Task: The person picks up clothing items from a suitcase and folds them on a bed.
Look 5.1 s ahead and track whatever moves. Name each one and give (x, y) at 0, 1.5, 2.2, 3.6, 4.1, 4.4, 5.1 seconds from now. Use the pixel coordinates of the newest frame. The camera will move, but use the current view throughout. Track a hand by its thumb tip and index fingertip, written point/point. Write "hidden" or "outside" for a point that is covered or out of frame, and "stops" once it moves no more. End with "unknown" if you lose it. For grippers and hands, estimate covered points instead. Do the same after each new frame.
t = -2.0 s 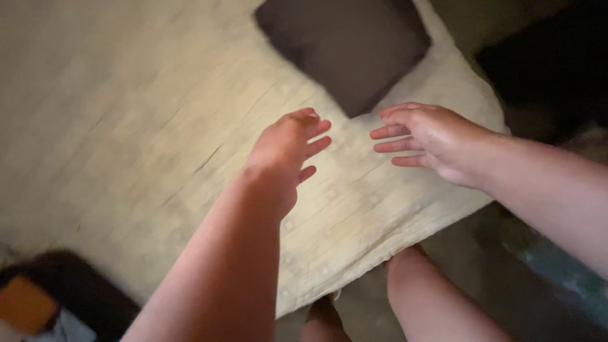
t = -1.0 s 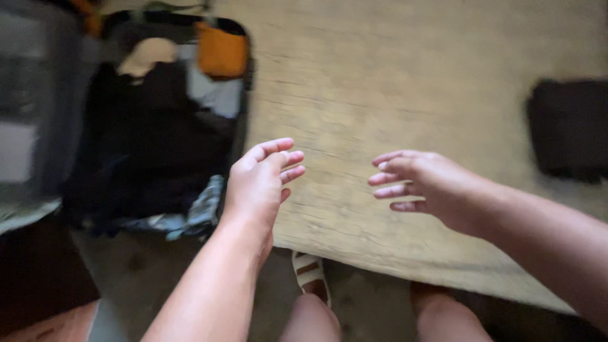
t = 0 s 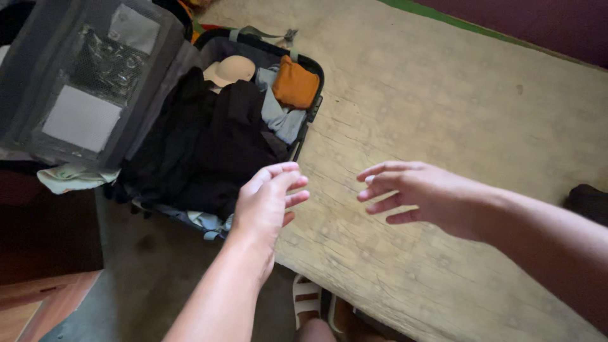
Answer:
black frayed denim shorts: (171, 133) (171, 133) (195, 113) (439, 107) (466, 130) (524, 101) (565, 118)
left hand: (299, 171)/(299, 167) (223, 133)/(223, 132) (221, 143)/(220, 150) (305, 105)/(324, 141) (461, 78)/(438, 74) outside/(556, 115) (543, 14)/(499, 14)
right hand: (372, 183)/(358, 180) (273, 110)/(271, 120) (290, 110)/(295, 116) (421, 120)/(404, 122) outside/(589, 197) outside/(589, 127) outside

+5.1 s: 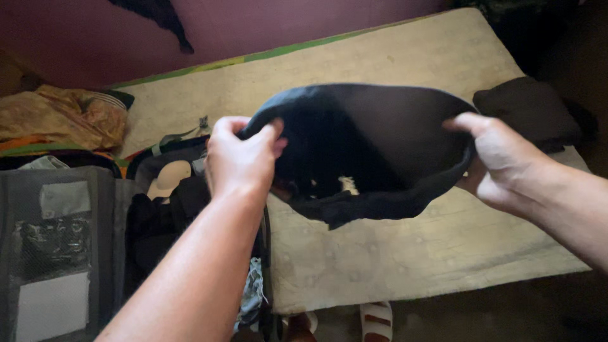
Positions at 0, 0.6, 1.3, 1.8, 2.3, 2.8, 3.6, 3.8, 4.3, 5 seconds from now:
black frayed denim shorts: (361, 152) (365, 187) (352, 154) (345, 174) (367, 180) (368, 217) (345, 197) (338, 205) (355, 176) (403, 183)
left hand: (280, 115)/(261, 123) (326, 161)/(286, 109) (262, 116)/(286, 123) (291, 120)/(318, 137) (301, 139)/(298, 132) (336, 173)/(323, 166) (323, 113)/(337, 152) (373, 163)/(351, 173) (337, 134)/(344, 130) (383, 116)/(389, 110)
right hand: (450, 119)/(431, 124) (413, 105)/(381, 116) (467, 132)/(442, 135) (408, 136)/(424, 118) (401, 109)/(373, 116) (373, 129)/(361, 149) (370, 176)/(344, 154) (375, 175)/(343, 156) (390, 170)/(376, 180) (398, 164)/(388, 179)

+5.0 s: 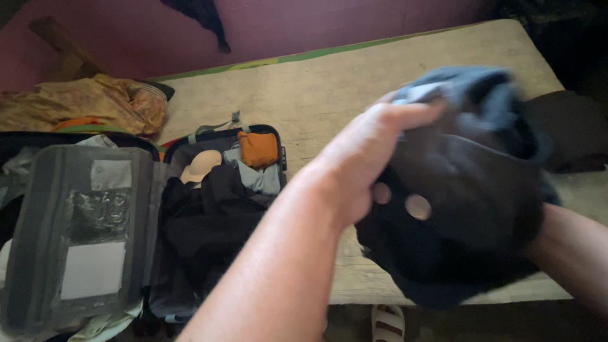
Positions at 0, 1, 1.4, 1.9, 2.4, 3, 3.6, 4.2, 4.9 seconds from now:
black frayed denim shorts: (456, 185) (422, 177) (369, 190) (391, 177) (372, 198) (371, 194) (436, 180) (458, 185) (388, 186)
left hand: (442, 111)/(445, 108) (385, 213)/(354, 130) (347, 131)/(338, 143) (322, 119)/(352, 128) (324, 120)/(357, 122) (234, 142)/(257, 149) (369, 172)/(387, 157) (394, 121)/(362, 165) (298, 155)/(304, 164)
right hand: (447, 168)/(435, 184) (430, 111)/(423, 117) (467, 139)/(449, 153) (485, 194)/(467, 199) (438, 215)/(434, 228) (503, 163)/(479, 170) (478, 128)/(433, 141) (524, 122)/(505, 133) (483, 151)/(478, 158)

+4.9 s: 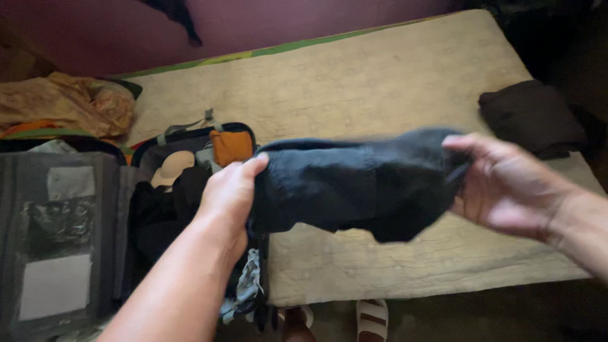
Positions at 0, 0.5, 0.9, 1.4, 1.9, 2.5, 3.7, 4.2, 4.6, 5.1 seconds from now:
black frayed denim shorts: (356, 185) (381, 194) (368, 226) (384, 233) (411, 205) (377, 180) (360, 237) (350, 149) (370, 181) (394, 200)
left hand: (262, 156)/(270, 164) (306, 164)/(310, 128) (363, 169)/(382, 149) (365, 180)/(384, 155) (335, 223)/(338, 196) (302, 170)/(306, 153) (383, 88)/(359, 74) (291, 192)/(280, 151) (296, 192)/(295, 182) (324, 209)/(324, 202)
right hand: (445, 148)/(441, 154) (408, 176)/(399, 179) (404, 188)/(394, 200) (392, 183)/(390, 196) (477, 128)/(490, 131) (482, 156)/(484, 155) (353, 148)/(355, 112) (367, 103)/(347, 107) (452, 66)/(439, 65) (456, 76)/(445, 106)

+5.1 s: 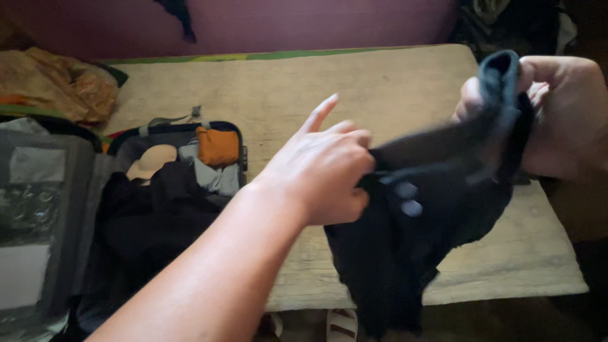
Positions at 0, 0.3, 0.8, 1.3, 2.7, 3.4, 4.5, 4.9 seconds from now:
black frayed denim shorts: (418, 195) (395, 180) (367, 178) (454, 222) (423, 185) (410, 91) (411, 201) (390, 185)
left hand: (350, 196)/(349, 191) (370, 144)/(364, 131) (360, 134)/(361, 130) (282, 189)/(270, 203) (348, 105)/(337, 73) (448, 115)/(422, 72) (382, 207)/(372, 153) (379, 171)/(370, 125)
right hand: (490, 88)/(476, 114) (522, 117)/(510, 107) (403, 189)/(410, 152) (463, 172)/(465, 174) (479, 132)/(492, 162) (430, 94)/(426, 106) (411, 182)/(380, 156) (400, 178)/(382, 100)

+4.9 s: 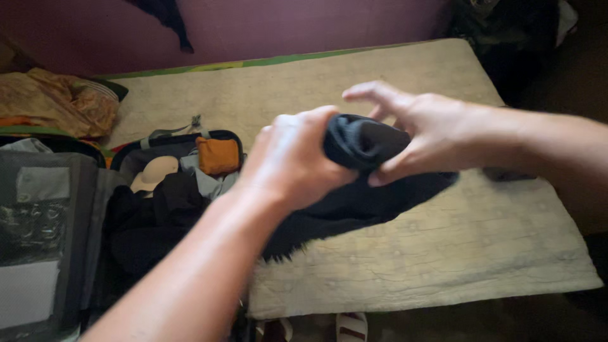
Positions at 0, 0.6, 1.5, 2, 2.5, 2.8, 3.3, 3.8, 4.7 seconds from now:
black frayed denim shorts: (366, 185) (393, 191) (468, 172) (465, 205) (440, 235) (435, 205) (435, 205) (435, 205) (441, 216)
left hand: (352, 173)/(340, 127) (359, 197)/(352, 124) (364, 174)/(363, 141) (352, 167)/(359, 149) (373, 191)/(358, 178) (363, 182)/(360, 156) (351, 236)/(343, 220) (370, 241)/(371, 228) (368, 198)/(352, 199)
right hand: (376, 177)/(352, 100) (412, 163)/(417, 167) (590, 175)/(557, 169) (580, 236)/(567, 229) (532, 275)/(528, 271) (534, 295)/(557, 290) (494, 286)/(495, 282) (473, 275)/(474, 262) (470, 269)/(472, 242)

